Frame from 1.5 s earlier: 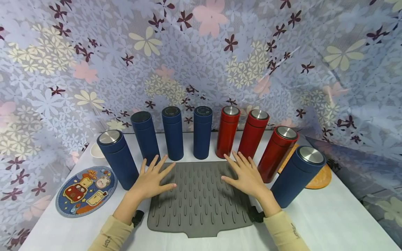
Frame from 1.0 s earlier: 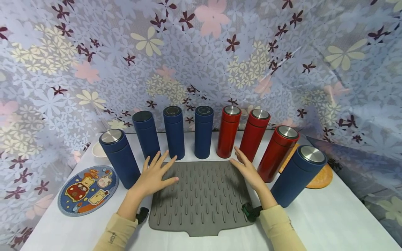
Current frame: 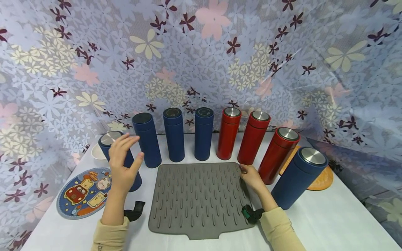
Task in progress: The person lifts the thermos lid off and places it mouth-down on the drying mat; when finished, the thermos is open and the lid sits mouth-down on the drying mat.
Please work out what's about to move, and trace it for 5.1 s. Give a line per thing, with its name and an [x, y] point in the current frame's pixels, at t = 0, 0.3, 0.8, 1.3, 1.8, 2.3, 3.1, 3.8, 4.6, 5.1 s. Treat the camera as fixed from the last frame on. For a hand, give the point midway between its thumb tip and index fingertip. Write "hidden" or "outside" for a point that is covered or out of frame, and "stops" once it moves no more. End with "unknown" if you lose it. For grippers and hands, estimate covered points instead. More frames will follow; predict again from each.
blue thermos body with steel neck: [124, 165] [124, 165] [124, 166] [124, 165] [132, 159] [152, 152] [160, 157] [167, 164] stops
blue thermos lid with silver top: [111, 142] [111, 142] [112, 142] [112, 142] [129, 137] [164, 138] [185, 148] [203, 159] [205, 162] [205, 163]
left hand: [147, 144] [122, 139] [124, 147] [128, 151] [141, 145] [167, 146] [183, 152] [195, 160] [197, 163] [196, 164]
right hand: [245, 170] [245, 170] [243, 168] [243, 167] [243, 166] [243, 167] [232, 150] [213, 147] [209, 155] [209, 158]

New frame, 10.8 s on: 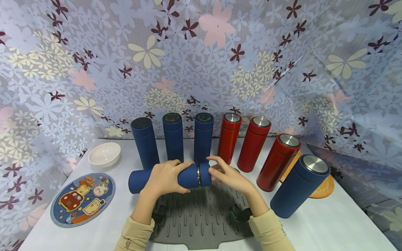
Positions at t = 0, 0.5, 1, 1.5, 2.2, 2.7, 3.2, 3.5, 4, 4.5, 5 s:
blue thermos body with steel neck: [163, 178] [163, 178] [163, 179] [163, 179] [165, 179] [164, 179] [163, 177] [156, 172] [134, 168] [127, 169] [128, 170]
blue thermos lid with silver top: [205, 174] [204, 174] [205, 175] [205, 174] [207, 176] [207, 175] [214, 171] stops
left hand: [197, 176] [196, 176] [196, 176] [196, 176] [197, 177] [196, 176] [193, 172] [179, 163] [148, 152] [131, 153] [131, 154]

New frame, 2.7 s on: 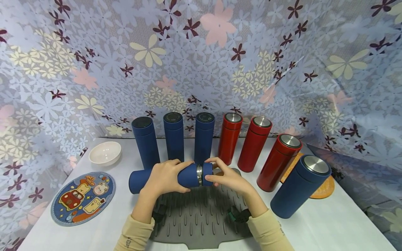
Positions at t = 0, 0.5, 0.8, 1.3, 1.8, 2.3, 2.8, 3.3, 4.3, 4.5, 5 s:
blue thermos body with steel neck: [165, 178] [163, 177] [156, 171] [135, 167] [128, 168] stops
blue thermos lid with silver top: [208, 174] [214, 170] [216, 169] [215, 170] [215, 170] [215, 170] [215, 170] [215, 168] [190, 170] [185, 171] [174, 171]
left hand: [197, 175] [193, 172] [179, 162] [149, 152] [132, 152] stops
right hand: [210, 168] [217, 166] [219, 165] [218, 165] [218, 165] [218, 165] [218, 165] [217, 164] [191, 167] [187, 170] [175, 171]

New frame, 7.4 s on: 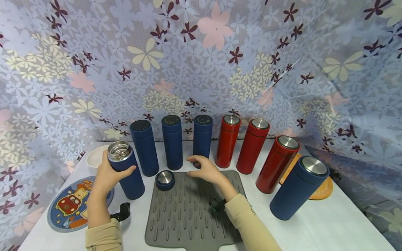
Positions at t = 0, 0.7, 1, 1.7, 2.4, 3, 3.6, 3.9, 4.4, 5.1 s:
right hand: [192, 165] [213, 163] [220, 164] [233, 165] [236, 168] [235, 170] stops

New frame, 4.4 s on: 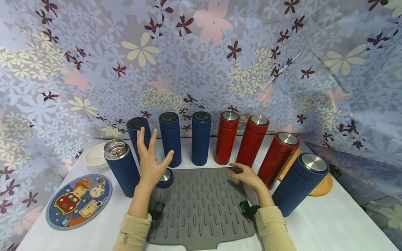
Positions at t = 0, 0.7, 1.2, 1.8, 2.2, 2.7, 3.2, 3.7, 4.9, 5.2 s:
blue thermos with black top: [142, 145] [142, 145] [142, 145] [142, 145] [146, 141] [152, 139] [163, 146] [169, 149] [179, 162] [179, 164]
left hand: [170, 139] [157, 133] [150, 136] [147, 139] [150, 137] [156, 136] [167, 142] [174, 147] [195, 160] [198, 163]

